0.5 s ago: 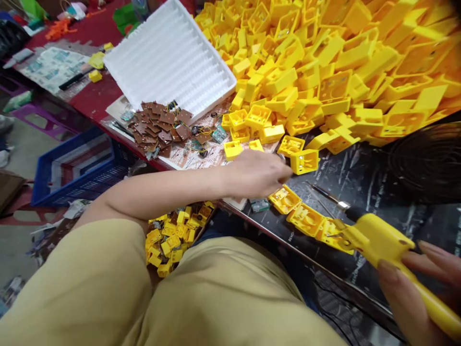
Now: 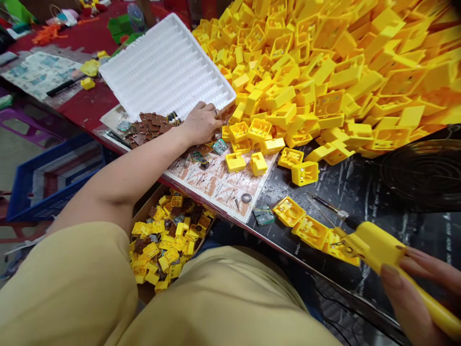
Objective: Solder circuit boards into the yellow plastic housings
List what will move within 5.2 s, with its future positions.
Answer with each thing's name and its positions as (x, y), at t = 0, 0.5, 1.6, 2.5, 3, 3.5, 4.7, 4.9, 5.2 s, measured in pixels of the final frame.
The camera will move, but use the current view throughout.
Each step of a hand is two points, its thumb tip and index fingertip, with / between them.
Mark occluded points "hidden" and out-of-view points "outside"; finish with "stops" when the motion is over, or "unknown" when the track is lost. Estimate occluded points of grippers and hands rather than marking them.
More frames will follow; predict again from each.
yellow soldering gun: hidden (389, 224) (406, 295) (426, 296) (419, 290) (429, 306) outside outside (444, 250)
yellow plastic housing: (289, 211) (289, 211) hidden hidden hidden (293, 202) hidden hidden hidden
small wired circuit board: (209, 144) (249, 158) hidden hidden hidden hidden hidden hidden hidden
left hand: (218, 130)/(220, 130) (270, 144)/(272, 148) (293, 208)/(287, 207) (299, 208)/(284, 207) (312, 211)/(300, 212) (288, 214)/(283, 216) (292, 214)/(283, 218) (300, 212)/(294, 215) (295, 237)/(311, 216)

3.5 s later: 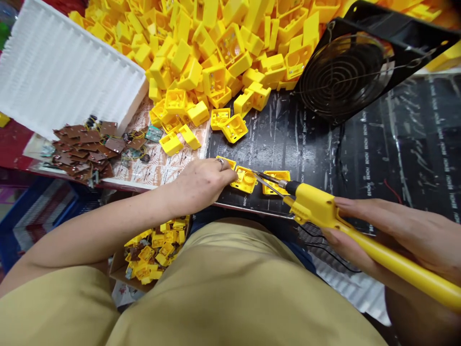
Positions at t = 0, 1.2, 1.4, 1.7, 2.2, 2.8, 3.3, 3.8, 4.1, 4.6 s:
yellow soldering gun: (316, 208) (361, 176) (375, 167) (333, 155) (283, 155) (288, 151) (237, 153) (263, 154) (267, 153) (297, 156)
yellow plastic housing: (276, 183) (276, 183) (276, 183) (276, 183) (249, 180) (254, 178) (251, 180) (248, 182) (249, 182) (264, 184)
yellow plastic housing: (171, 142) (171, 142) (171, 142) (171, 142) (171, 142) (171, 142) (192, 168) (189, 166) (198, 174) (211, 177)
yellow plastic housing: (189, 136) (189, 136) (189, 136) (189, 136) (189, 136) (189, 136) (220, 173) (223, 177) stops
small green wired circuit board: (154, 134) (154, 134) (154, 134) (154, 134) (154, 134) (154, 134) (154, 134) (154, 134) (154, 134) (150, 121)
left hand: (224, 176)/(226, 180) (229, 175)/(226, 181) (229, 170)/(231, 176) (236, 194)/(247, 170) unknown

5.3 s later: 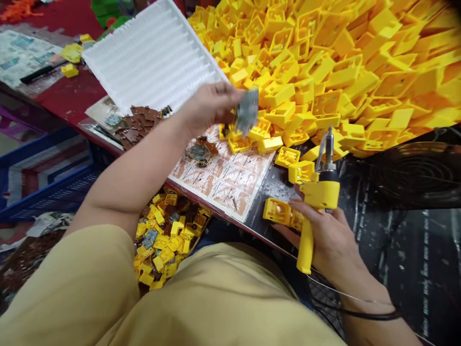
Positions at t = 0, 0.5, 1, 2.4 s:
yellow soldering gun: (320, 196) (323, 163) (326, 164) (339, 179)
small green wired circuit board: (247, 111) (276, 149) hidden hidden
left hand: (248, 87)/(243, 99) (278, 141)/(267, 148) (248, 150)/(255, 132) (295, 174)/(283, 175)
right hand: (278, 221)/(286, 204) (276, 186)/(297, 174) (278, 185)/(297, 177) (283, 194)/(301, 189)

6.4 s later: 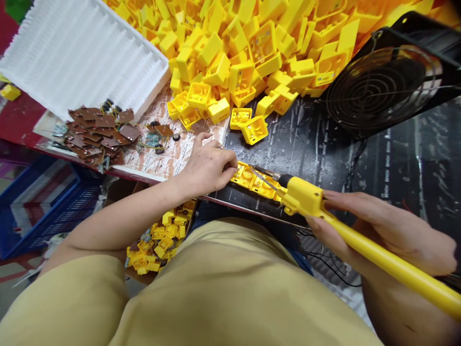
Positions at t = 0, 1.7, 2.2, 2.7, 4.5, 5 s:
yellow soldering gun: (303, 198) (354, 170) (300, 160) (327, 220) hidden (304, 207)
yellow plastic housing: (265, 186) (265, 186) (257, 177) (248, 179) stops
left hand: (233, 167)/(231, 170) (215, 148)/(209, 149) (240, 171)/(241, 173) (240, 174)/(239, 174) (246, 165)/(244, 168) (247, 166)/(244, 168)
right hand: (308, 213)/(319, 196) (311, 194)/(309, 181) (264, 192)/(273, 180) (324, 242)/(343, 220) unknown

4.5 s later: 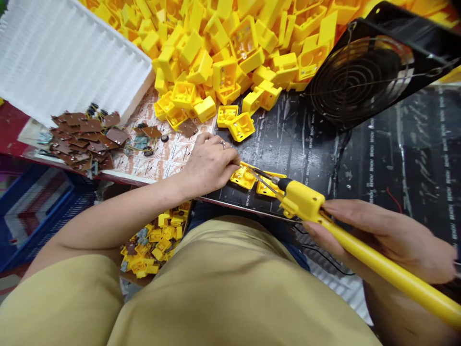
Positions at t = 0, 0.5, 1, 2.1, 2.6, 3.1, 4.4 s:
yellow soldering gun: hidden (289, 201) hidden hidden (320, 158) (276, 152) (299, 212)
yellow plastic housing: (271, 185) (271, 185) (271, 185) hidden (268, 184) (261, 182) (266, 179)
yellow plastic housing: (241, 127) (241, 127) (241, 127) (250, 183) (237, 179) stops
wired circuit board with buzzer: hidden hidden hidden (148, 136) (160, 144) (176, 153) hidden
left hand: (234, 163)/(233, 166) (235, 164)/(233, 166) (236, 164)/(233, 165) (247, 189)/(263, 168) (168, 134)/(164, 138) (171, 106)/(177, 128) (221, 175)/(219, 180)

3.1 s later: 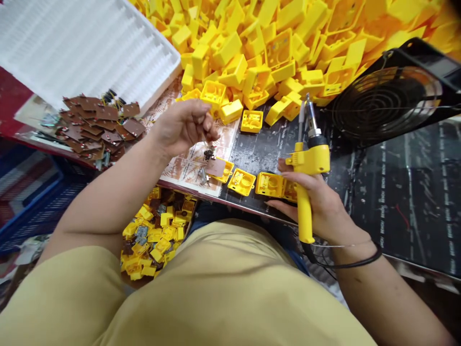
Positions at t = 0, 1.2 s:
yellow soldering gun: (310, 161) (342, 223)
yellow plastic housing: (292, 189) (305, 187)
left hand: (209, 103)/(210, 126) (244, 179)/(241, 184)
right hand: (269, 200)/(279, 177) (347, 243)/(364, 221)

